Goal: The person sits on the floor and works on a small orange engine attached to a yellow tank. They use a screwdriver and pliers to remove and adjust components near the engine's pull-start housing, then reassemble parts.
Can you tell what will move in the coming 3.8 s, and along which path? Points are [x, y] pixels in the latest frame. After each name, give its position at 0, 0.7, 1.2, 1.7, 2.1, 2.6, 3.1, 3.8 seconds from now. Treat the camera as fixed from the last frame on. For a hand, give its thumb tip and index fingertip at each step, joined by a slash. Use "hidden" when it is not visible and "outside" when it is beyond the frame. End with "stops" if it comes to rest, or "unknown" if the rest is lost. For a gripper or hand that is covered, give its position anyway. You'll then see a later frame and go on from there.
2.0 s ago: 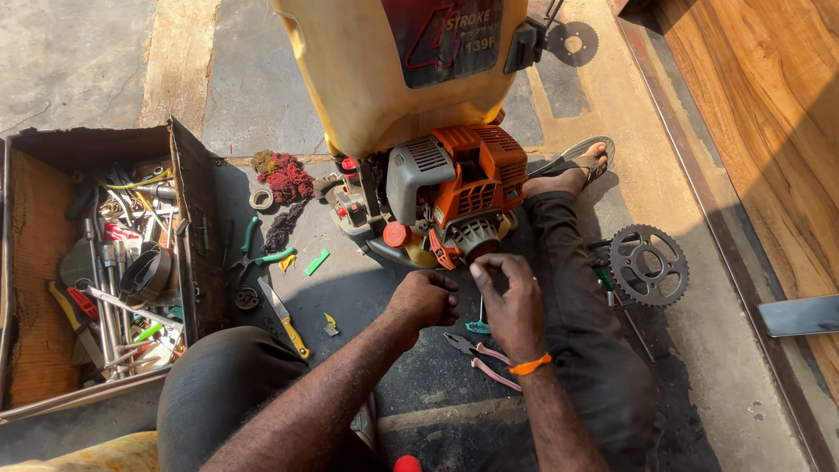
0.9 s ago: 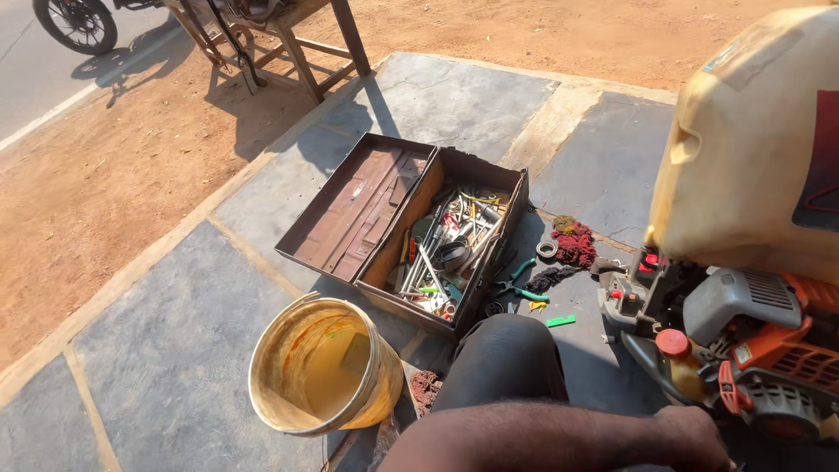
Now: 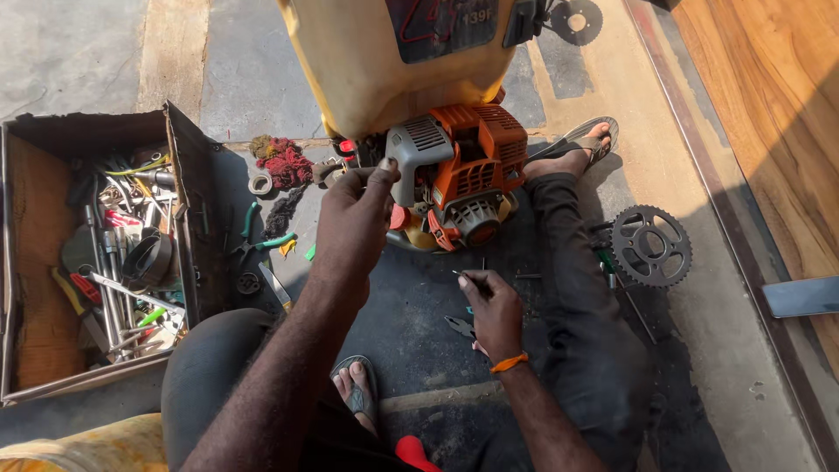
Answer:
left hand: [392, 171]/[398, 186] [370, 157]/[392, 174] [351, 153]/[380, 170] [355, 154]/[385, 172] [351, 156]/[379, 172] [359, 162]/[381, 177] [365, 163]/[386, 179] [369, 165]/[387, 180]
right hand: [463, 280]/[464, 278] [455, 253]/[457, 253] [455, 248]/[453, 253] [461, 245]/[447, 259] [448, 252]/[451, 255] [452, 249]/[446, 260] [449, 247]/[442, 259] [457, 245]/[445, 258]

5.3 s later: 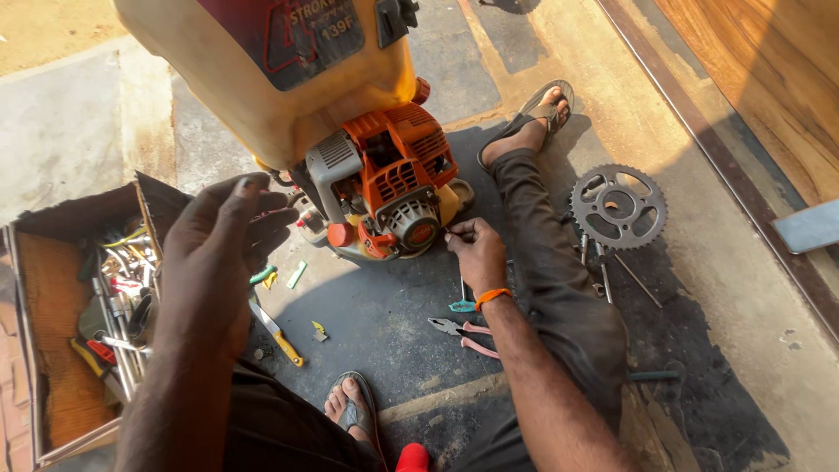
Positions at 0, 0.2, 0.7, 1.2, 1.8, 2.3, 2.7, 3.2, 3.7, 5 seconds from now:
small metal screw: hidden hidden [151, 218] hidden hidden hidden hidden hidden [333, 201] [321, 194]
left hand: [245, 192]/[266, 181] [167, 233]/[190, 217] [211, 211]/[205, 191] [398, 192]/[383, 185] [370, 170]/[370, 174] [355, 160]/[363, 172] [356, 153]/[365, 169] [353, 147]/[363, 171] [343, 151]/[357, 175] [330, 150]/[349, 173]
right hand: [449, 238]/[455, 236] [440, 234]/[445, 234] [441, 232]/[446, 231] [445, 232]/[446, 230] [454, 223]/[446, 237] [445, 235]/[440, 246] [448, 231]/[438, 246] [442, 240]/[449, 238] [451, 223]/[440, 248] [444, 234]/[439, 241]

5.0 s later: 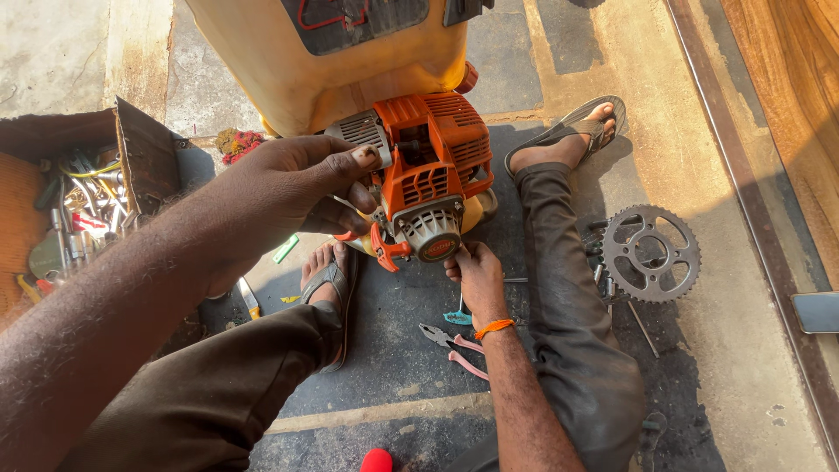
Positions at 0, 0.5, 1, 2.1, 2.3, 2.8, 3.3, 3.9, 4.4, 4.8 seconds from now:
small metal screw: [343, 202] [343, 202] [340, 203] [335, 197] [333, 199] [326, 198] [334, 195] [329, 194] [319, 187] hidden
left hand: [367, 153]/[380, 178] [365, 154]/[376, 182] [360, 155]/[376, 177] [361, 155]/[375, 177] [362, 154]/[377, 172] [355, 152]/[369, 167] [365, 149]/[378, 174] [358, 147]/[372, 165] [350, 142]/[363, 162] [237, 133]/[259, 132]
right hand: [458, 244]/[450, 250] [458, 252]/[465, 250] [458, 250]/[466, 248] [459, 240]/[458, 249] [461, 236]/[448, 255] [462, 238]/[450, 253] [460, 241]/[448, 249] [468, 238]/[451, 248] [468, 239]/[449, 250] [449, 320]/[452, 297]

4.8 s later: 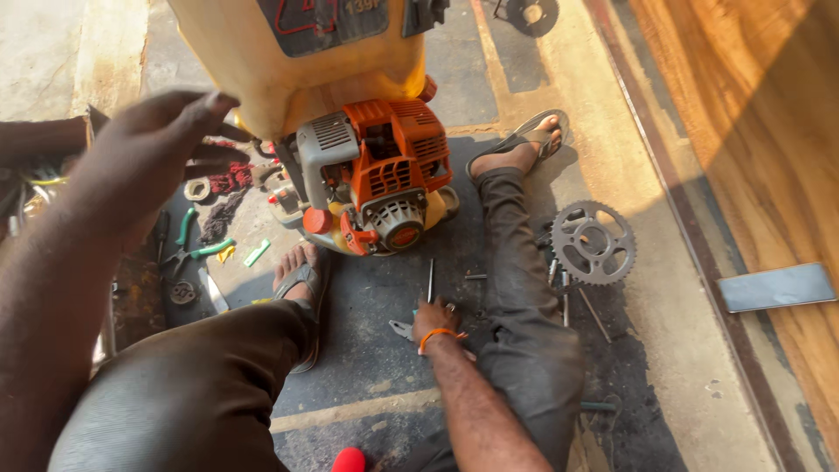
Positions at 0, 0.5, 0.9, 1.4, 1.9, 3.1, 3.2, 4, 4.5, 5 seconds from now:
teal T-handle screwdriver: [430, 291] [419, 311] [409, 303] [389, 296] [396, 294] [387, 299] [390, 298] [387, 299] [379, 300] [393, 295]
left hand: [219, 118]/[237, 123] [257, 273]/[257, 277] [308, 205]/[309, 206] [322, 217]/[334, 220] [391, 259]/[409, 255] [391, 263]/[410, 260] [393, 263]/[408, 262] [390, 262]/[408, 261] [401, 254]/[392, 266] [390, 266]/[408, 264]
right hand: [419, 317]/[421, 295] [416, 317]/[419, 302] [402, 310]/[410, 297] [397, 296]/[407, 288] [424, 313]/[431, 293] [429, 299]/[430, 293] [434, 304]/[444, 295] [439, 307]/[435, 305] [402, 332]/[418, 294] [433, 309]/[436, 299]

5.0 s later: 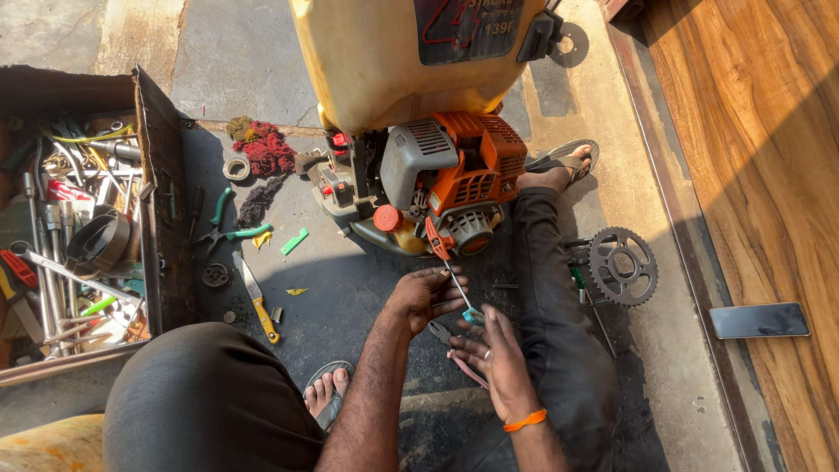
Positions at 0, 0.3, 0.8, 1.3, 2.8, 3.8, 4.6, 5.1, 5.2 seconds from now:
teal T-handle screwdriver: [465, 300] [467, 300] [463, 300] [467, 298] [465, 299] [473, 294] [457, 277] [458, 281] [461, 283]
left hand: [440, 270]/[456, 269] [450, 266]/[449, 275] [444, 270]/[461, 269] [450, 263]/[454, 275] [461, 260]/[454, 273] [446, 263]/[459, 260] [440, 259]/[451, 257] stops
right hand: [491, 316]/[484, 306] [466, 344]/[508, 302] [497, 312]/[482, 309] [469, 321]/[488, 297] [464, 324]/[490, 292] [468, 320]/[495, 293] [465, 282]/[458, 297] [465, 285]/[455, 294] [461, 286]/[451, 296]

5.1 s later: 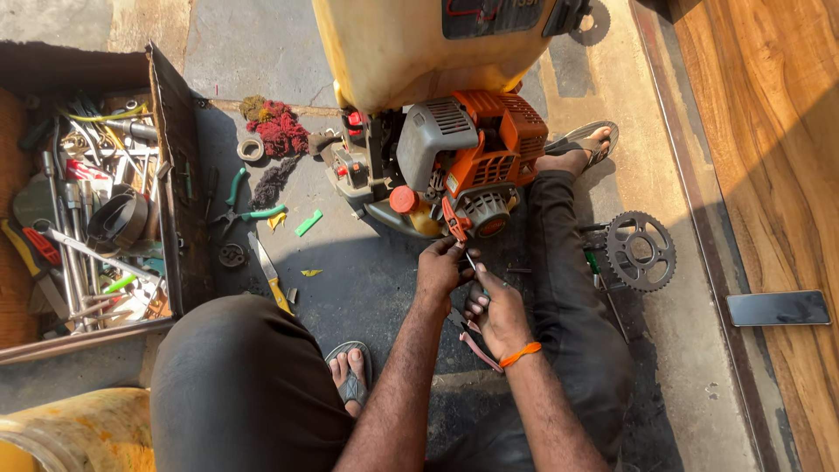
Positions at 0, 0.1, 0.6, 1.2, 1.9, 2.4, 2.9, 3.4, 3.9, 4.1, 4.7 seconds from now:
teal T-handle screwdriver: [473, 264] [476, 265] [480, 275] [479, 272] [484, 288] [554, 254] [550, 238] [556, 238] [546, 234] [549, 239] [544, 243]
left hand: [458, 242]/[463, 236] [457, 243]/[462, 236] [460, 245]/[464, 236] [457, 244]/[465, 237] [463, 248]/[475, 246] [517, 218]/[531, 214] [523, 219]/[536, 210] [530, 217]/[544, 211] [522, 216]/[541, 208] [520, 216]/[543, 212] [528, 215]/[537, 220]
right hand: [480, 266]/[470, 276] [477, 268]/[466, 278] [475, 277]/[479, 273] [469, 271]/[464, 274] [473, 291]/[477, 283] [564, 279]/[572, 261] [565, 263]/[571, 239] [569, 260]/[575, 240] [562, 265]/[564, 235] [556, 261]/[570, 233] [543, 281]/[572, 231]

